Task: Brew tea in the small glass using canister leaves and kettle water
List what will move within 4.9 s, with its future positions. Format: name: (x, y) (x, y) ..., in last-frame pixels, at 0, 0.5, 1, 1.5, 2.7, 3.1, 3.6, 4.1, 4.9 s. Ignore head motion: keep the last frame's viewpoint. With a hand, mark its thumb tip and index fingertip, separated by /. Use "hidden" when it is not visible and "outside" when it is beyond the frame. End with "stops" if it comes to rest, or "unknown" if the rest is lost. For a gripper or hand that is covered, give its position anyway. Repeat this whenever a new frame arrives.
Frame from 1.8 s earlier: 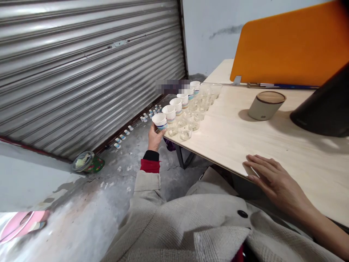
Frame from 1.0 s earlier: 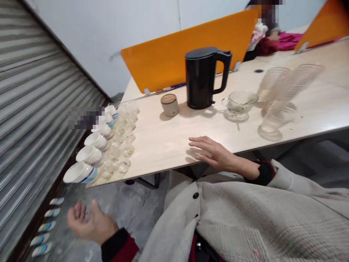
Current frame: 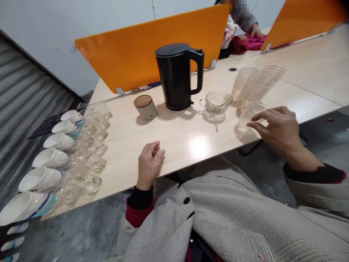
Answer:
small clear plastic cup: (248, 119) (212, 120) (147, 134) stops
gray ceramic tea canister: (146, 109) (146, 109) (146, 109) (146, 109) (146, 111) (142, 103) (155, 157) stops
round wooden lid: (143, 101) (143, 101) (143, 101) (143, 101) (146, 102) (146, 92) (157, 151) (153, 153) (191, 136)
left hand: (163, 151)/(161, 144) (155, 149)/(153, 144) (143, 150)/(141, 146) (143, 151)/(142, 147) (154, 149)/(146, 138) (143, 152)/(134, 142) (172, 165)/(146, 145) (170, 162)/(149, 143) (165, 161)/(142, 146)
right hand: (249, 119)/(252, 121) (223, 123)/(220, 126) (150, 133)/(153, 138) (149, 138)/(151, 140) (146, 112)/(143, 98) (145, 107)/(141, 82) (155, 165)/(150, 142) (146, 164)/(148, 140) (194, 134)/(198, 122)

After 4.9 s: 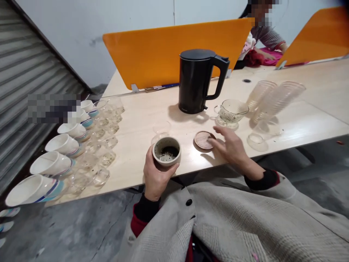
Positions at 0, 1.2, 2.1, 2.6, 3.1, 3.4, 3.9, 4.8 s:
gray ceramic tea canister: (166, 155) (172, 158) (175, 160) (172, 157) (170, 156) stops
long golden spoon: (237, 113) (200, 148) (187, 156) (188, 141) (187, 133) (182, 119) (214, 105) (235, 115)
left hand: (176, 162)/(156, 143) (181, 168)/(157, 146) (182, 169)/(159, 149) (182, 167)/(157, 147) (180, 164)/(155, 146) (179, 164)/(155, 146) stops
right hand: (208, 138)/(213, 127) (215, 149)/(201, 148) (186, 158)/(186, 167) (195, 133)/(195, 136) (198, 123)/(198, 127) (189, 121)/(187, 123) (226, 105)/(225, 106) (221, 130)/(225, 117)

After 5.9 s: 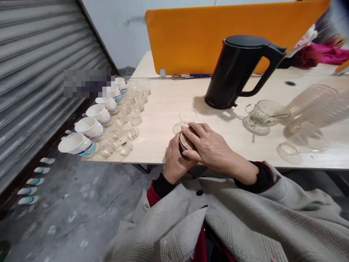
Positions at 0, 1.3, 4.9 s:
gray ceramic tea canister: (185, 146) (183, 100) (178, 104)
round wooden lid: (188, 142) (184, 91) (179, 95)
black electric kettle: (233, 72) (233, 72) (240, 125)
left hand: (199, 154)/(182, 132) (189, 106)/(181, 90) (228, 145)/(220, 131)
right hand: (180, 152)/(177, 131) (189, 131)/(192, 110) (241, 79)/(253, 87)

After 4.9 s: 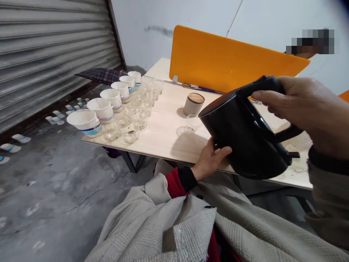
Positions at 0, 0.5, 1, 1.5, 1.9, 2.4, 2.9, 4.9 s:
black electric kettle: (244, 132) (244, 132) (244, 131) (243, 131) (243, 130) (243, 130) (243, 131) (236, 94)
left hand: (234, 146)/(224, 137) (232, 145)/(224, 136) (231, 144)/(225, 135) (230, 144)/(226, 135) (229, 143)/(226, 134) (231, 144)/(225, 135) (230, 145)/(224, 135) (180, 127)/(178, 123)
right hand: (254, 94)/(262, 102) (248, 94)/(256, 101) (244, 92)/(258, 101) (243, 92)/(258, 101) (242, 93)/(256, 100) (249, 93)/(258, 101) (242, 88)/(260, 100) (271, 76)/(266, 83)

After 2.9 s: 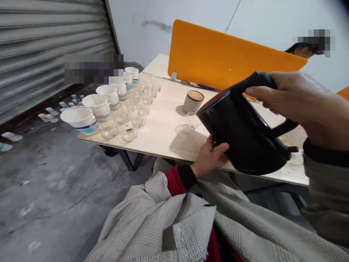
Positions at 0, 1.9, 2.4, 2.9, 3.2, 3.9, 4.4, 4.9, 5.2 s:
black electric kettle: (243, 129) (236, 92) stops
left hand: (230, 143)/(224, 134) (180, 125)/(177, 121) (185, 130)/(180, 119) unknown
right hand: (243, 86)/(261, 98) (271, 74)/(265, 81) unknown

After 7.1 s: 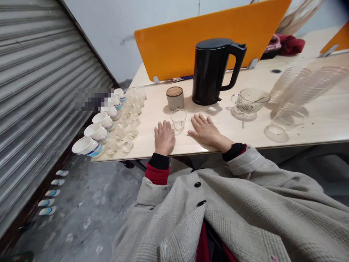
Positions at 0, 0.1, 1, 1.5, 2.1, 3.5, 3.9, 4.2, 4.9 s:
right hand: (188, 131)/(191, 119) (187, 132)/(191, 119) (184, 130)/(190, 117) (184, 130)/(191, 117) (184, 130)/(191, 118) (184, 130)/(190, 117) (184, 130)/(190, 117) (202, 118)/(207, 104) unknown

